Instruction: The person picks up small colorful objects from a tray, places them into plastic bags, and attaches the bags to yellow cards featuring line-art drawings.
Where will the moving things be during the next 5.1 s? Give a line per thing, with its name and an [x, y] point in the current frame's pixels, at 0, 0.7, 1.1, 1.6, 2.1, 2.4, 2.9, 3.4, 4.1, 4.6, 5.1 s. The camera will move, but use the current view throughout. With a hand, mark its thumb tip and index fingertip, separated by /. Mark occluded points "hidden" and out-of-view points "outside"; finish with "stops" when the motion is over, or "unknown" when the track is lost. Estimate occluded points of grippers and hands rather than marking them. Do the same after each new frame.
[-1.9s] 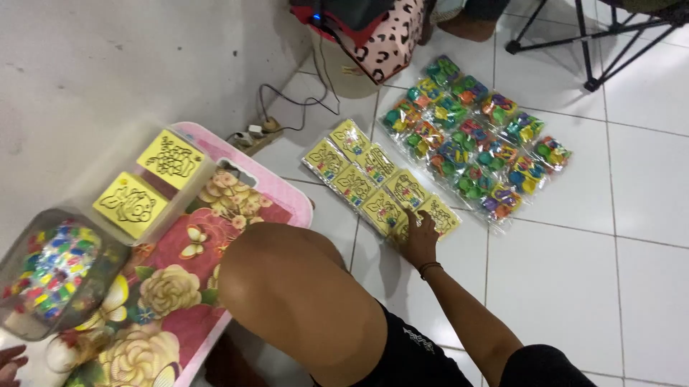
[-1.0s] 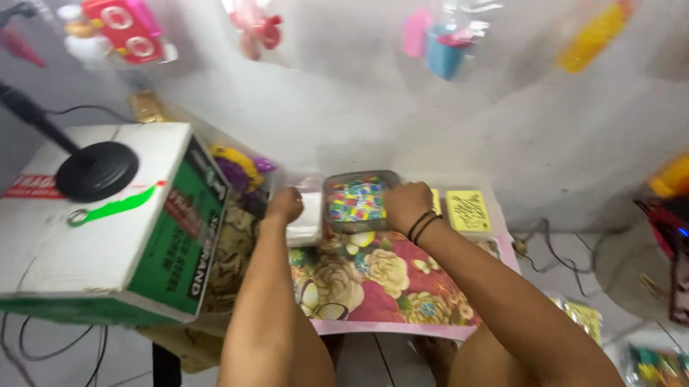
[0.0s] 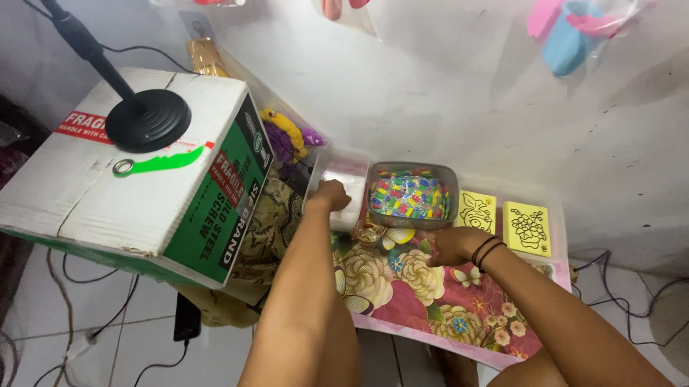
clear plastic bag: [342, 193] [301, 184] [293, 198] [292, 203] [291, 206] [286, 199] [287, 198] [288, 201] [276, 209] [277, 201] [272, 206]
left hand: [349, 196]/[338, 190] [284, 183]/[287, 183] [292, 215]/[296, 211] [299, 223]/[289, 188] [282, 206]/[281, 206] [281, 202]/[276, 205] [282, 200]/[280, 195] [286, 203]/[283, 192] [275, 212]/[280, 194] [270, 214]/[275, 194] [267, 214]/[273, 197]
right hand: [428, 265]/[452, 260] [341, 178]/[353, 193] [318, 188]/[330, 193] [316, 176]/[321, 184] [314, 169]/[315, 174] [310, 162]/[312, 170] [297, 156]/[299, 179] [298, 157]/[311, 177] [320, 116]/[314, 145] [369, 161]/[375, 151] [366, 170]/[367, 164]

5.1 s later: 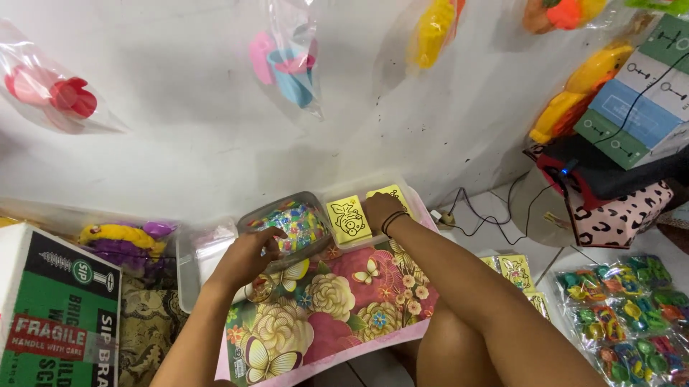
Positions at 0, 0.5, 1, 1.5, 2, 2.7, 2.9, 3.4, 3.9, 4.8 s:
yellow card with fish drawing: [348, 219] [348, 219] [344, 218] [334, 203] [323, 185] [321, 190] [317, 198] [312, 218] [303, 227] [289, 234]
clear plastic bag: [282, 248] [281, 247] [282, 247] [279, 246] [280, 247] [284, 237] [283, 227] [290, 234] stops
left hand: [277, 256]/[284, 240] [278, 257]/[283, 241] [277, 256]/[284, 241] [273, 257]/[278, 242] [274, 254]/[280, 242] [280, 247]/[278, 232] [278, 248]/[278, 231] [287, 249]/[287, 232] [290, 249]/[287, 230] [281, 243]/[279, 229]
right hand: [374, 223]/[375, 217] [355, 220]/[367, 217] [355, 227]/[366, 217] [350, 204]/[348, 190] [343, 182]/[346, 168] [343, 186]/[341, 162] [341, 186]/[338, 169] [333, 196]/[326, 186] [319, 215]/[312, 196] [320, 215]/[317, 204]

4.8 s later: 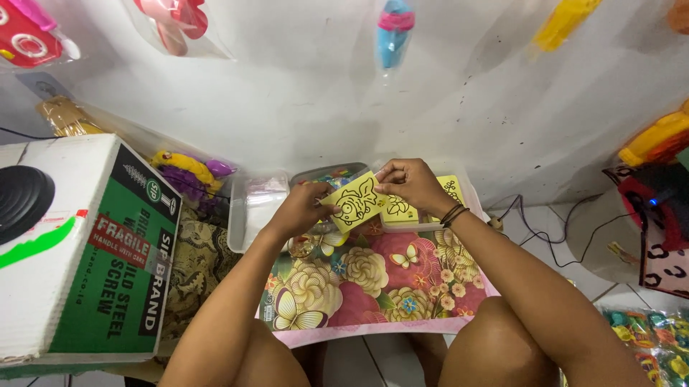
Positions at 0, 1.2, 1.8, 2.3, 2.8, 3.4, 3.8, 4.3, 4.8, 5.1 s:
yellow card with fish drawing: [355, 201] [349, 205] [346, 210] stops
right hand: [379, 190]/[378, 178] [375, 192]/[372, 186] [371, 195]/[368, 190] [379, 183]/[375, 185] [370, 199]/[363, 198] [372, 196]/[363, 195] [374, 195]/[365, 194] [375, 191]/[367, 191] stops

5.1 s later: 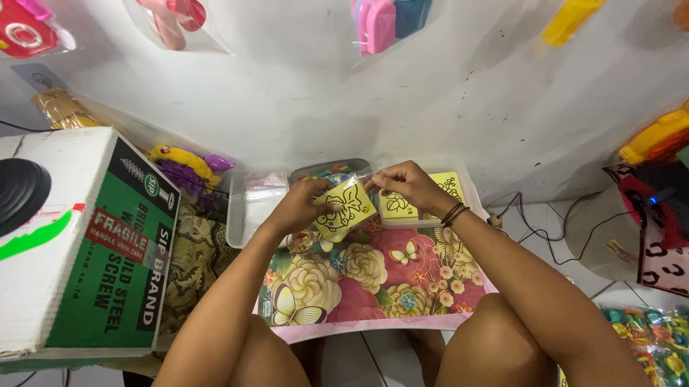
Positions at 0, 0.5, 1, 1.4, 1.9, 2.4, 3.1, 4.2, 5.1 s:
yellow card with fish drawing: [343, 207] [343, 207] [342, 209] [340, 209] [312, 183] [316, 193] [320, 202] [327, 207] [334, 212]
clear plastic bag: [348, 202] [347, 202] [346, 204] [345, 203] [318, 177] [320, 187] [327, 197] [337, 202] [342, 206]
small multicolored packet: hidden hidden hidden hidden hidden hidden [363, 193] [368, 188] [348, 193]
left hand: [338, 212]/[336, 197] [335, 211]/[336, 199] [335, 212]/[335, 199] [333, 213]/[334, 200] [306, 188]/[303, 178] [310, 198]/[311, 184] [312, 205]/[313, 191] [321, 210]/[322, 196] [327, 212]/[328, 199]
right hand: [377, 176]/[369, 185] [380, 165]/[366, 187] [381, 165]/[368, 187] [379, 163]/[373, 187] [382, 180]/[370, 173] [376, 221]/[363, 208] [385, 206]/[376, 203] [381, 185]/[378, 175] [362, 194]/[366, 180]

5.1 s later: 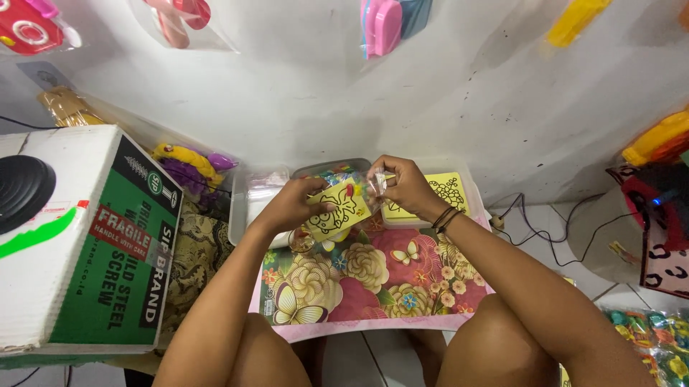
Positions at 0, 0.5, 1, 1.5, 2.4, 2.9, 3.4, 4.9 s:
yellow card with fish drawing: [337, 210] [336, 211] [336, 210] [333, 212] [323, 220] [328, 223] stops
clear plastic bag: [346, 204] [346, 205] [345, 206] [343, 207] [334, 214] [336, 219] [338, 218] [338, 213]
small multicolored packet: [351, 191] [347, 197] [343, 197] [341, 197] [345, 189] [338, 199] [340, 199] [334, 191]
left hand: [330, 210]/[331, 197] [329, 211]/[329, 194] [331, 209]/[330, 194] [329, 208]/[330, 197] [319, 217]/[318, 205] [325, 218]/[325, 209] stops
right hand: [365, 193]/[369, 179] [364, 195]/[371, 178] [361, 197]/[368, 182] [358, 196]/[364, 176] [383, 182]/[378, 166] [356, 204]/[356, 199] [358, 203]/[359, 198] [393, 188]/[387, 186]

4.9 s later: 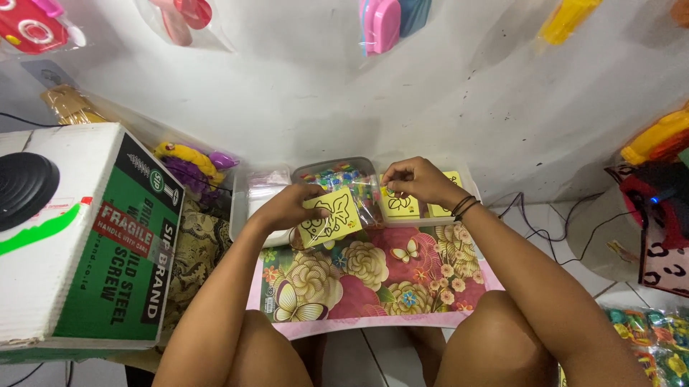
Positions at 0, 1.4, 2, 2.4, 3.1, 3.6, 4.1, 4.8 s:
yellow card with fish drawing: [328, 217] [339, 221] [337, 222] [342, 224] [344, 223] [358, 209] stops
clear plastic bag: [338, 213] [346, 217] [347, 216] [351, 219] [353, 219] [367, 204] stops
small multicolored packet: [334, 190] [342, 208] [341, 207] [343, 210] [343, 209] [345, 191] [343, 194] [341, 198]
left hand: [326, 216]/[326, 205] [337, 216]/[338, 207] [334, 215]/[337, 208] [334, 220]/[338, 210] [336, 220]/[340, 208] [337, 204]/[337, 193] [336, 206]/[337, 194] [338, 211]/[339, 200]
right hand: [392, 187]/[387, 186] [359, 206]/[363, 188] [359, 203]/[362, 201] [359, 207]/[370, 206] [359, 205]/[359, 204] [366, 190]/[376, 192] [365, 196]/[361, 189] [361, 193]/[365, 194]

